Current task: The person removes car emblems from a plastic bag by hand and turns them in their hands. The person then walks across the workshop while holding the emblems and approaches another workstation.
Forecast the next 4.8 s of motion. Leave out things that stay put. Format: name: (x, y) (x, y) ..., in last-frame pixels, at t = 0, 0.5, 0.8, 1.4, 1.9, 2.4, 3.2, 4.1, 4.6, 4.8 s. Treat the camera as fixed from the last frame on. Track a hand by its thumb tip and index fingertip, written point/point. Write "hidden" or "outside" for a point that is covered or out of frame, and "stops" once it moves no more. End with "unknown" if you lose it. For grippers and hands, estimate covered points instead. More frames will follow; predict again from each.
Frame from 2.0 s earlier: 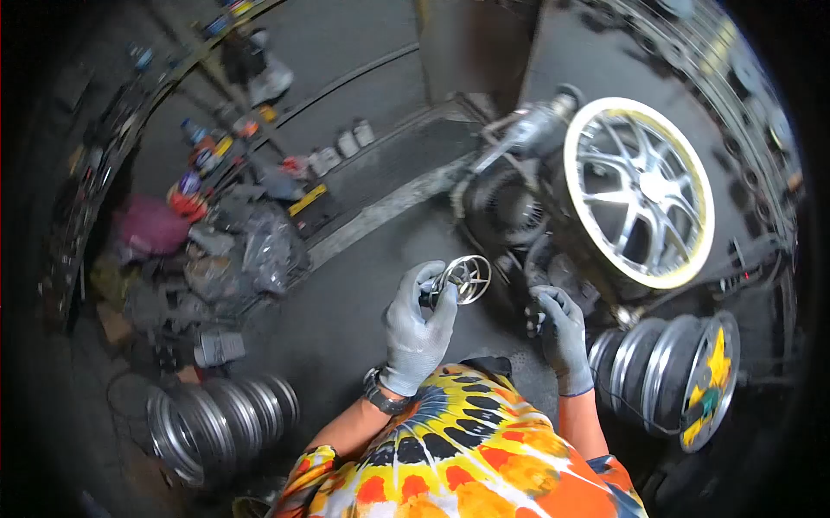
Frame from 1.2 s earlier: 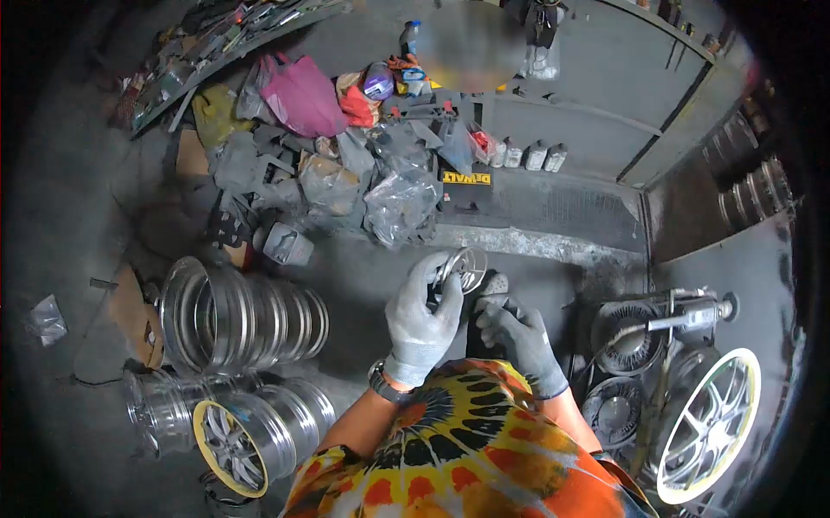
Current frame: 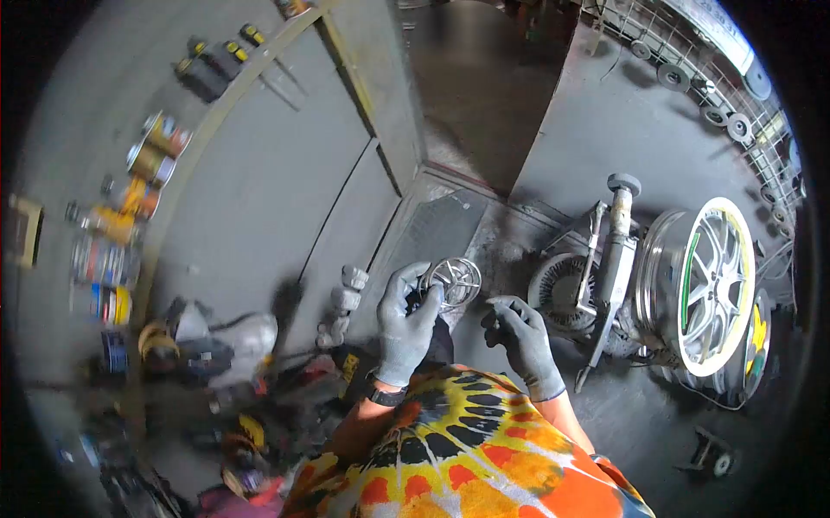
bunch of chrome car emblems: (454, 282) (436, 132) (440, 83) (481, 23) (534, 19) (543, 2) outside (635, 9) (628, 23) (603, 16)
left hand: (437, 286)/(429, 266) (428, 123)/(428, 111) (424, 77)/(430, 70) (462, 16)/(468, 14) (526, 9)/(534, 16) outside/(545, 0) outside (633, 8)/(639, 13) (625, 20)/(632, 26) (598, 15)/(603, 19)
right hand: (502, 304)/(490, 302) (459, 134)/(452, 135) (460, 86)/(453, 84) (496, 24)/(491, 25) (547, 22)/(547, 24) (553, 4)/(553, 7) outside (634, 7)/(639, 11) (623, 20)/(629, 25) (598, 10)/(603, 15)

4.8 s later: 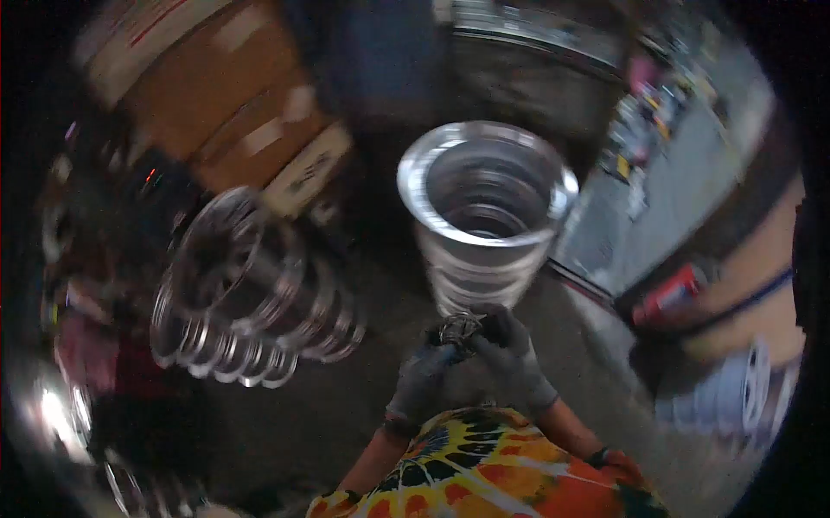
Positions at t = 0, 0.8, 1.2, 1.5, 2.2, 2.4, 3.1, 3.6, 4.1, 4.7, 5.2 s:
bunch of chrome car emblems: (459, 329) (662, 257) (637, 206) (611, 211) (557, 318) (514, 388) (440, 465) (309, 402) (256, 423) (186, 427) (154, 397)
left hand: (457, 352)/(459, 325) (662, 256)/(663, 241) (638, 213)/(639, 196) (621, 217)/(610, 208) (572, 322)/(557, 313) (530, 386)/(517, 375) (422, 469)/(413, 459) (304, 407)/(299, 399) (253, 424)/(245, 422) (185, 431)/(182, 429) (178, 402)/(177, 397)
right hand: (472, 339)/(475, 312) (668, 262)/(664, 254) (641, 212)/(635, 206) (612, 202)/(599, 203) (556, 325)/(537, 326) (517, 385)/(500, 392) (417, 410)/(396, 414) (307, 346)/(300, 348) (254, 358)/(255, 360) (180, 388)/(184, 389) (162, 373)/(163, 374)

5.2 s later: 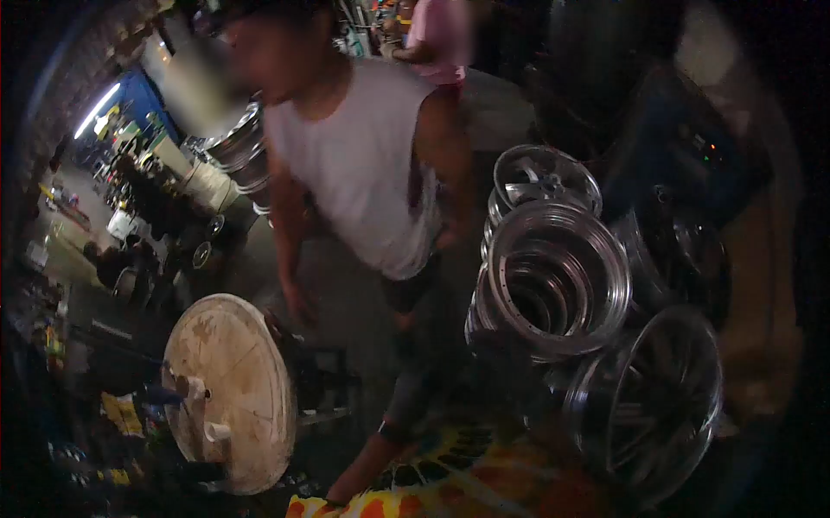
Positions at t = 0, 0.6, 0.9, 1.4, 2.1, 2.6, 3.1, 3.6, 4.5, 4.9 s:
bunch of chrome car emblems: (426, 331) (462, 229) (443, 227) (435, 240) (368, 160) (439, 115) (474, 80) (474, 65) (454, 40) (452, 43)
left hand: (435, 371)/(440, 356) (467, 254)/(475, 241) (457, 246)/(461, 235) (442, 242)/(444, 238) (378, 159)/(381, 161) (447, 116)/(450, 121) (479, 79)/(481, 84) (478, 63)/(480, 68) (457, 37)/(459, 42) (457, 41)/(458, 45)
right hand: (482, 354)/(477, 338) (533, 279)/(525, 270) (541, 267)/(531, 263) (513, 252)/(512, 240) (443, 140)/(444, 142) (481, 107)/(481, 105) (503, 79)/(501, 80) (497, 46)/(495, 49) (467, 32)/(464, 34) (462, 31)/(459, 33)

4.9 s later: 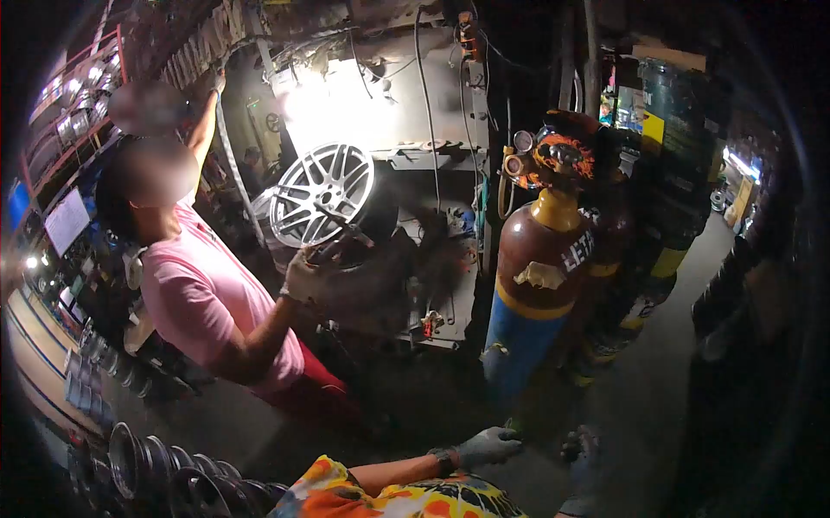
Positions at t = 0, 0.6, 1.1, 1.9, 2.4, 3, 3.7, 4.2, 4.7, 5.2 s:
bunch of chrome car emblems: (514, 429) (547, 385) (561, 382) (632, 419) (651, 387) (686, 354) (705, 333) (714, 332) (706, 339) (710, 339)
left hand: (520, 440)/(520, 441) (556, 393)/(555, 391) (571, 387)/(568, 388) (643, 423)/(636, 427) (660, 390)/(655, 388) (683, 359)/(684, 356) (708, 342)/(705, 330) (716, 340)/(716, 331) (706, 342)/(706, 333) (713, 341)/(713, 339)
right hand: (583, 432)/(581, 425) (604, 385)/(597, 379) (608, 377)/(602, 371) (676, 398)/(664, 396) (685, 370)/(676, 370) (723, 350)/(717, 348) (722, 321)/(716, 316) (730, 328)/(726, 321) (721, 321)/(714, 319) (727, 322)/(720, 320)

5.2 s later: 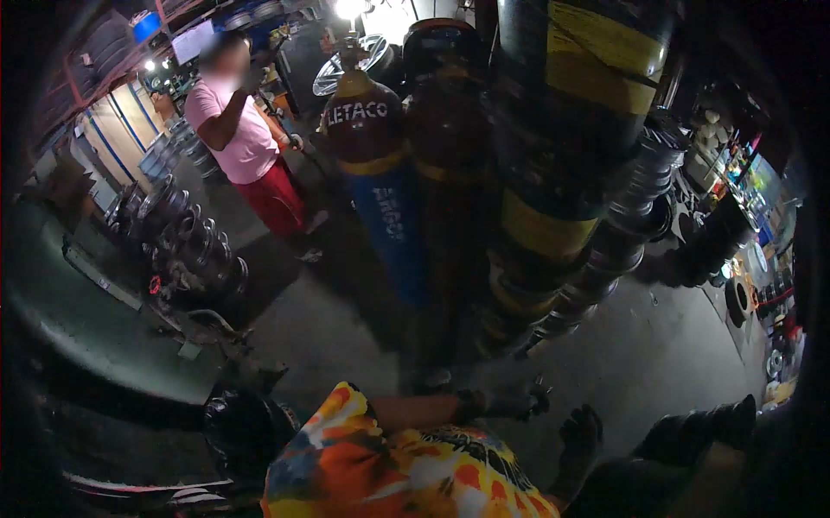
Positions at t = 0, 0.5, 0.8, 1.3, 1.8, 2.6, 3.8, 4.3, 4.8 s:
bunch of chrome car emblems: (538, 395) (544, 401) (571, 402) (629, 399) (710, 315) (687, 296) hidden (765, 323) (761, 329)
left hand: (537, 401)/(543, 402) (543, 404)/(548, 406) (568, 406)/(571, 410) (623, 403)/(626, 405) (704, 309)/(707, 314) (689, 293)/(690, 294) (733, 310)/(731, 310) (765, 324)/(765, 326) (762, 327)/(762, 330)
right hand: (588, 415)/(588, 403) (584, 424)/(588, 412) (609, 425)/(605, 416) (655, 431)/(652, 423) (696, 396)/(691, 394) (747, 344)/(743, 343) (772, 350)/(770, 349) (746, 386)/(745, 383) (752, 395)/(751, 394)

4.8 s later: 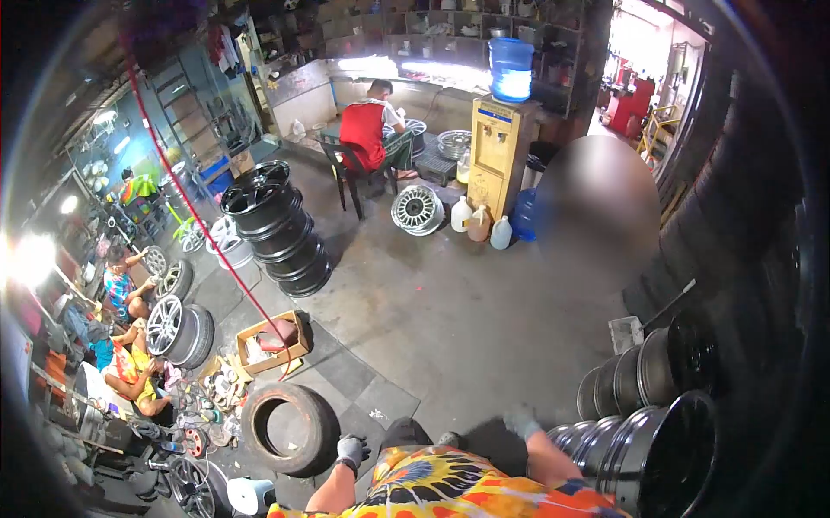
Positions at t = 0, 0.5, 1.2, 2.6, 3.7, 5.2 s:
bunch of chrome car emblems: (362, 447) (399, 262) (325, 169) (304, 134) (306, 142) hidden
left hand: (357, 436)/(363, 433) (388, 251)/(398, 253) (319, 166)/(324, 167) (304, 132)/(308, 134) (306, 140)/(307, 142) (296, 163)/(296, 167)
right hand: (509, 402)/(505, 407) (417, 245)/(427, 229) (335, 177)/(337, 162) (316, 112)/(315, 124) (435, 89)/(438, 95) (420, 196)/(421, 197)

